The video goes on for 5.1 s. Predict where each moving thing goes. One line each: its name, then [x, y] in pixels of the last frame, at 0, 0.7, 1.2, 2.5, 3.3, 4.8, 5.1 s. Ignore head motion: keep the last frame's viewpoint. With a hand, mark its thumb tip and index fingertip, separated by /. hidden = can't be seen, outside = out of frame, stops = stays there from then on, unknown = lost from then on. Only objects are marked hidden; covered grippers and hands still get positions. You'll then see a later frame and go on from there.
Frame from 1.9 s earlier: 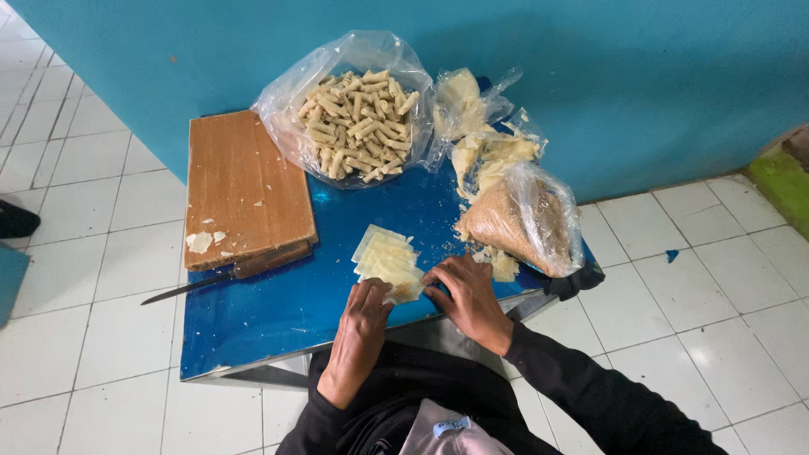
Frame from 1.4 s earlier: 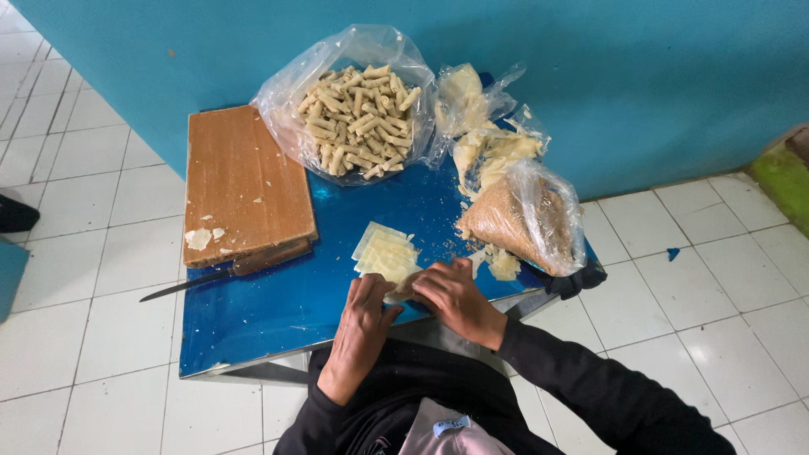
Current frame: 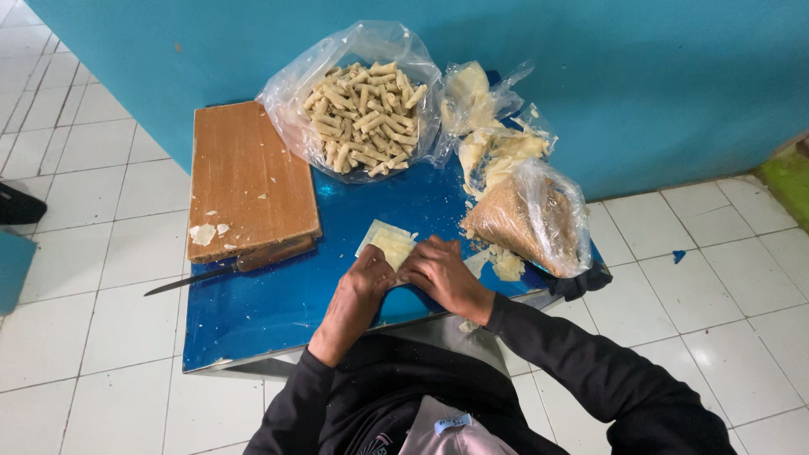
thin pale pastry wrapper: [396, 274] [398, 274] [393, 269] [406, 276] [391, 274] [420, 289] [411, 281]
left hand: [390, 280]/[393, 278] [382, 281]/[391, 274] [388, 288]/[380, 270] [398, 285]/[396, 271] [397, 281]/[395, 269] [416, 299]/[414, 285] [411, 292]/[408, 281]
right hand: [403, 278]/[402, 276] [410, 277]/[403, 269] [414, 270]/[396, 245] [413, 289]/[400, 267] [481, 189]/[463, 202] [431, 306]/[438, 251] [420, 294]/[432, 241]

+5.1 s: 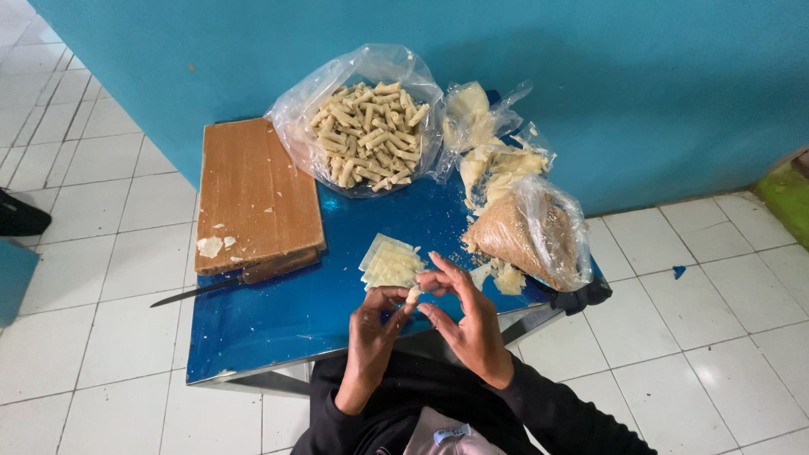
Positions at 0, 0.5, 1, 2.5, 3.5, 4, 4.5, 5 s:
thin pale pastry wrapper: [413, 294] [406, 287] [379, 258] hidden hidden hidden hidden hidden
left hand: [413, 306]/[410, 294] [407, 299]/[402, 287] [388, 276]/[367, 260] [378, 298]/[366, 295] [388, 293]/[383, 283] [383, 302]/[363, 294] [384, 297]/[377, 294] [397, 293]/[389, 282]
right hand: [422, 307]/[434, 254] [408, 295]/[426, 239] [378, 256]/[376, 245] [413, 286]/[420, 284] [524, 170]/[512, 181] [569, 260]/[558, 255] [559, 230]/[564, 236] [404, 289]/[398, 282]

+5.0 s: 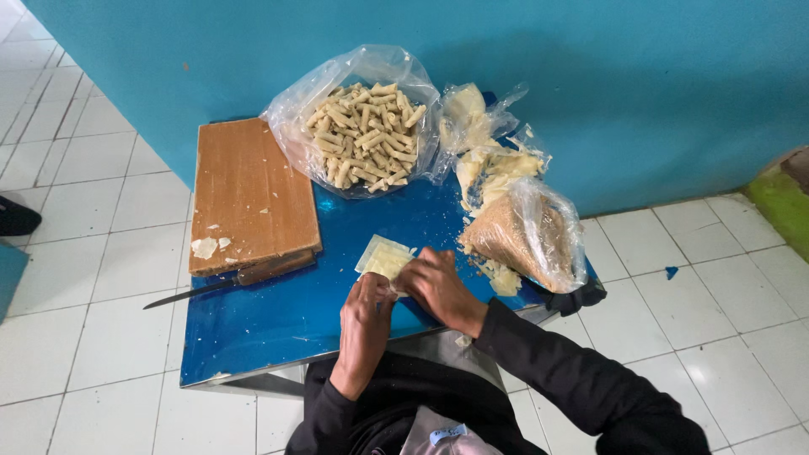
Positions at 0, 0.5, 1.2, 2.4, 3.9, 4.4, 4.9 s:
thin pale pastry wrapper: [393, 278] [397, 277] [400, 276] [393, 280] [390, 265] [393, 255] hidden
left hand: [393, 294]/[385, 283] [393, 296]/[391, 279] [393, 295]/[393, 285] [386, 287]/[395, 282] [375, 287]/[361, 275] [377, 289]/[362, 279] [377, 287]/[363, 285]
right hand: [400, 290]/[394, 283] [444, 298]/[420, 290] [424, 280]/[425, 276] [400, 292]/[399, 282] [403, 262]/[383, 240] [407, 256]/[385, 244] [434, 83]/[427, 75]

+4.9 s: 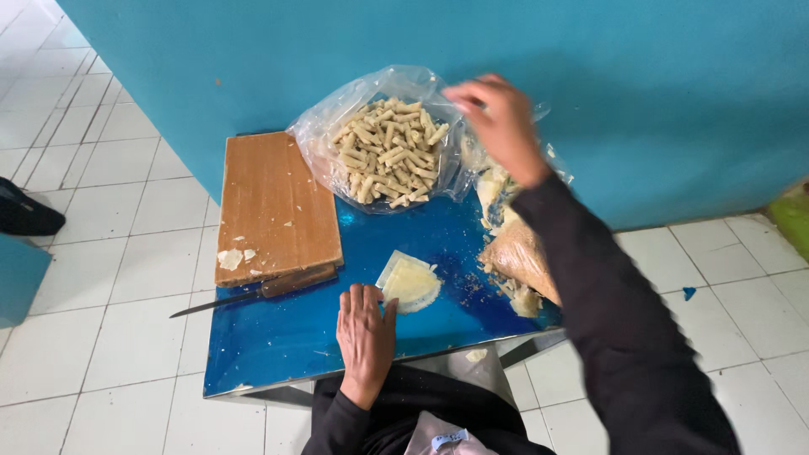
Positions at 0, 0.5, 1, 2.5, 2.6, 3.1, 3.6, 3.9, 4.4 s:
left hand: [394, 302]/[380, 299] [392, 302]/[383, 303] [388, 300]/[382, 292] [405, 302]/[393, 276] [408, 312]/[395, 281] [402, 303]/[400, 282] [402, 305]/[405, 287] [398, 301]/[406, 288] [401, 286]/[402, 283]
right hand: [457, 103]/[450, 94] [571, 268]/[562, 259] [562, 272]/[565, 269] [415, 296]/[410, 289] [433, 291]/[410, 292] [446, 289]/[441, 274] [430, 285]/[424, 277] [425, 301]/[419, 284] [414, 285]/[414, 280]

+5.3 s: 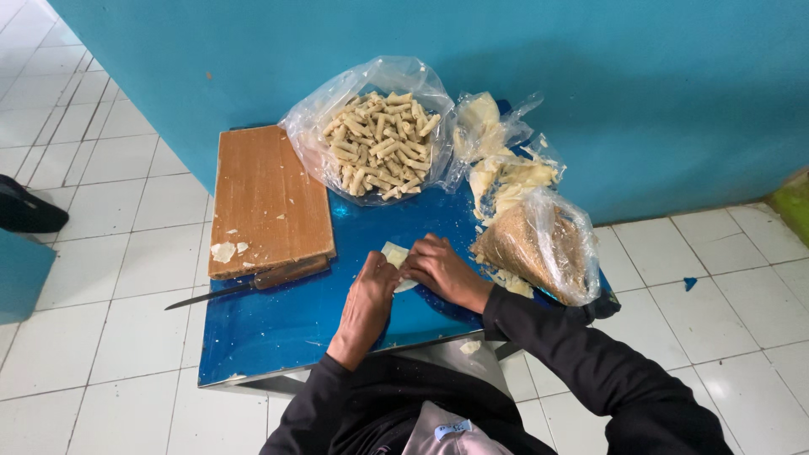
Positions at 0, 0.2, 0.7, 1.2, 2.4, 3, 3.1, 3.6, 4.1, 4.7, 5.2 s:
left hand: [397, 277]/[395, 277] [395, 275]/[391, 278] [393, 306]/[391, 283] [394, 308]/[393, 287] [384, 290]/[371, 286] [379, 285]/[372, 275] [382, 285]/[374, 274] [388, 278]/[378, 265] [400, 296]/[388, 269] [388, 283]/[388, 267] [391, 283]/[392, 274]
right hand: [404, 278]/[405, 274] [405, 283]/[407, 272] [420, 285]/[402, 261] [406, 252]/[377, 243] [561, 236]/[552, 231] [558, 249]/[544, 242] [554, 253]/[549, 248] [416, 259]/[415, 258] [440, 279]/[407, 270] [431, 283]/[426, 266] [412, 268]/[414, 264]

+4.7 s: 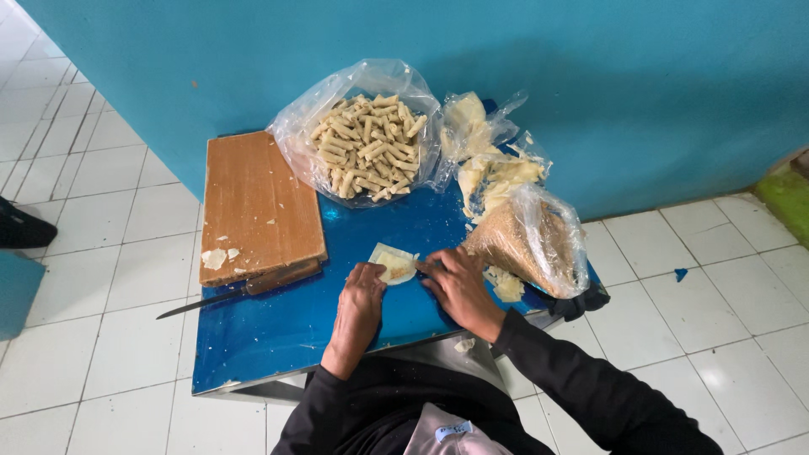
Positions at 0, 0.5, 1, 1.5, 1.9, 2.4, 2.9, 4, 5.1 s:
thin pale pastry wrapper: [396, 267] [391, 266] [388, 272] [388, 261] [385, 261] [384, 262] [380, 253] hidden hidden
left hand: [382, 284]/[381, 269] [385, 284]/[386, 275] [389, 284]/[389, 273] [386, 270]/[387, 267] [378, 268]/[377, 262] [374, 307]/[383, 278] [373, 310]/[384, 280] [372, 278]/[355, 264] [389, 277]/[379, 262]
right hand: [425, 283]/[419, 266] [405, 268]/[408, 265] [400, 278]/[399, 270] [396, 274]/[397, 266] [402, 275]/[393, 268] [411, 275]/[390, 254] [389, 252]/[362, 230] [502, 279]/[493, 273] [473, 271]/[473, 269]

